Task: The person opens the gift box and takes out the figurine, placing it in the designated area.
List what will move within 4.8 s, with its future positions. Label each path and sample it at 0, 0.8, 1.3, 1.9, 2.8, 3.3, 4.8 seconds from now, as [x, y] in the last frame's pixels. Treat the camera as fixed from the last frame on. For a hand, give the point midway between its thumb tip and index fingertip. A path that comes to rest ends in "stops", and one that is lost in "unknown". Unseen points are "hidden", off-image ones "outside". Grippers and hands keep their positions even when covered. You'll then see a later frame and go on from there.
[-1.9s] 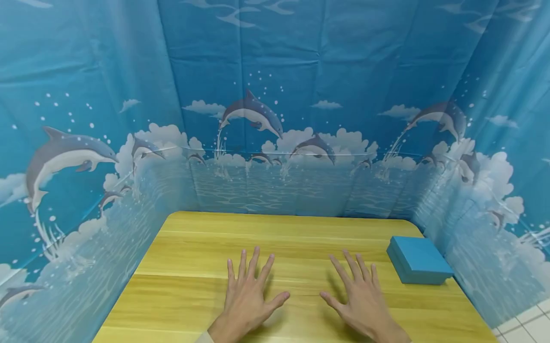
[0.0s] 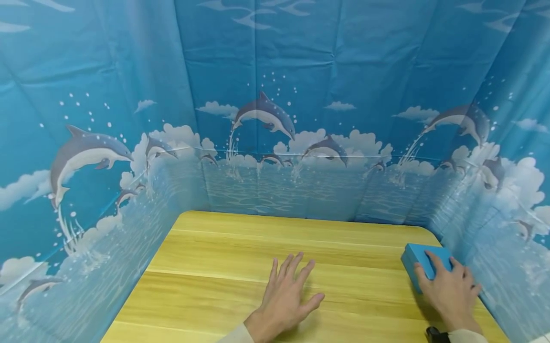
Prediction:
blue gift box lid: [431, 262] [430, 263] [415, 264] [397, 267] [380, 273] [371, 276] [354, 280]
blue gift box base: [423, 272] [422, 272] [408, 274] [391, 276] [373, 283] [365, 286] [350, 290]
left hand: [326, 276] [335, 275] [340, 272] [347, 272] [360, 276] [367, 281] [349, 285]
right hand: [431, 256] [430, 257] [417, 259] [399, 267] [382, 275] [374, 279] [358, 285]

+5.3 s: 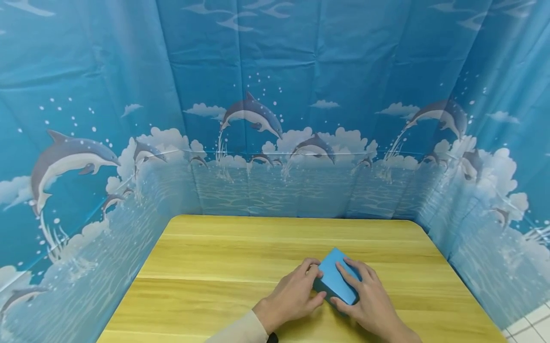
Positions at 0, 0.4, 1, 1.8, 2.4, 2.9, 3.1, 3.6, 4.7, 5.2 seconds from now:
blue gift box lid: [338, 276] [335, 276] [328, 277] [317, 278] [311, 279] [306, 282] [305, 283] [301, 285] stops
blue gift box base: [333, 287] [331, 287] [325, 288] [314, 289] [309, 292] [305, 294] [304, 295] [301, 296] stops
left hand: [334, 283] [329, 284] [323, 285] [319, 283] [313, 280] [308, 279] [307, 280] [305, 284] [303, 289] [302, 289]
right hand: [342, 278] [337, 279] [331, 280] [321, 281] [315, 284] [310, 286] [309, 287] [305, 290] [304, 294] [307, 294]

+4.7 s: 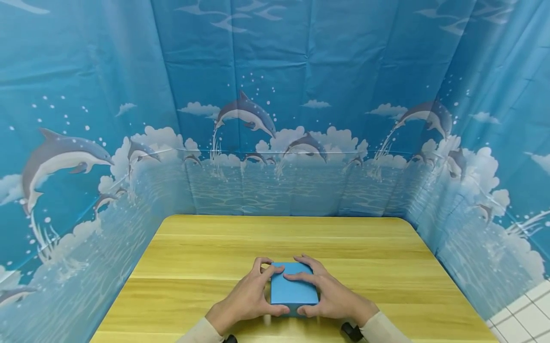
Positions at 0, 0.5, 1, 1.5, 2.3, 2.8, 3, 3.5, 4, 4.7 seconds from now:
right hand: [298, 290] [301, 291] [305, 286] [308, 283] stops

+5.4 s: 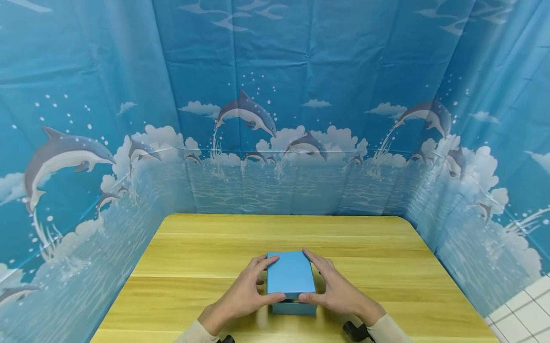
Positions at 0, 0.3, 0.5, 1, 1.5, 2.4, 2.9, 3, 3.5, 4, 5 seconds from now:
blue gift box lid: [290, 273] [288, 272] [286, 271] [280, 270] [272, 268] [253, 259] [245, 255] [245, 254] [238, 250] [235, 251] [234, 253]
left hand: [290, 273] [288, 272] [285, 272] [280, 272] [270, 263] [244, 246] [237, 245] [236, 245] [229, 243] [227, 246] [224, 262]
right hand: [309, 269] [310, 267] [308, 266] [303, 261] [297, 259] [278, 252] [271, 249] [271, 248] [264, 248] [260, 252] [257, 265]

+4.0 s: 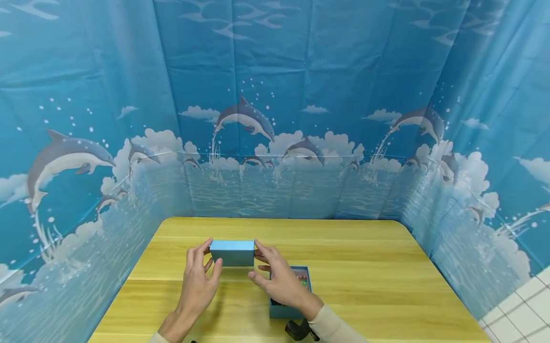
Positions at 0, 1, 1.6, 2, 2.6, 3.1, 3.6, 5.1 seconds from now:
blue gift box lid: [233, 253] [232, 256] [231, 262] [232, 265] stops
left hand: [225, 249] [222, 265] [222, 272] [223, 276] [223, 275] [240, 275] [252, 279] [289, 282]
right hand: [258, 254] [255, 268] [253, 276] [253, 284] [253, 283] [255, 280] [264, 274] [293, 277]

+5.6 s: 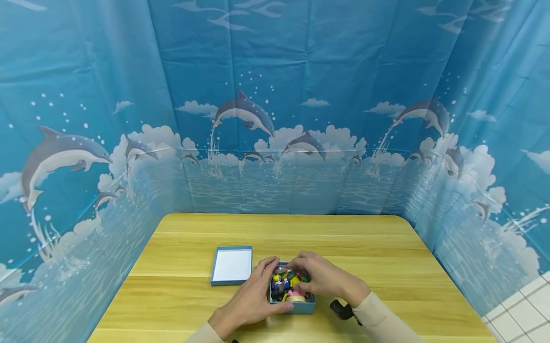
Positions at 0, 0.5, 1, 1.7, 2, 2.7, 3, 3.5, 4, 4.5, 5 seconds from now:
small green and yellow figurine: [294, 277] [294, 277] [294, 277] [293, 277] [294, 276] [293, 272] [293, 270] [294, 269] [296, 267] [298, 264] [300, 263]
right hand: [298, 279] [296, 280] [297, 281] [296, 280] [296, 278] [294, 273] [294, 272] [295, 270] [296, 267] [302, 267] [304, 268]

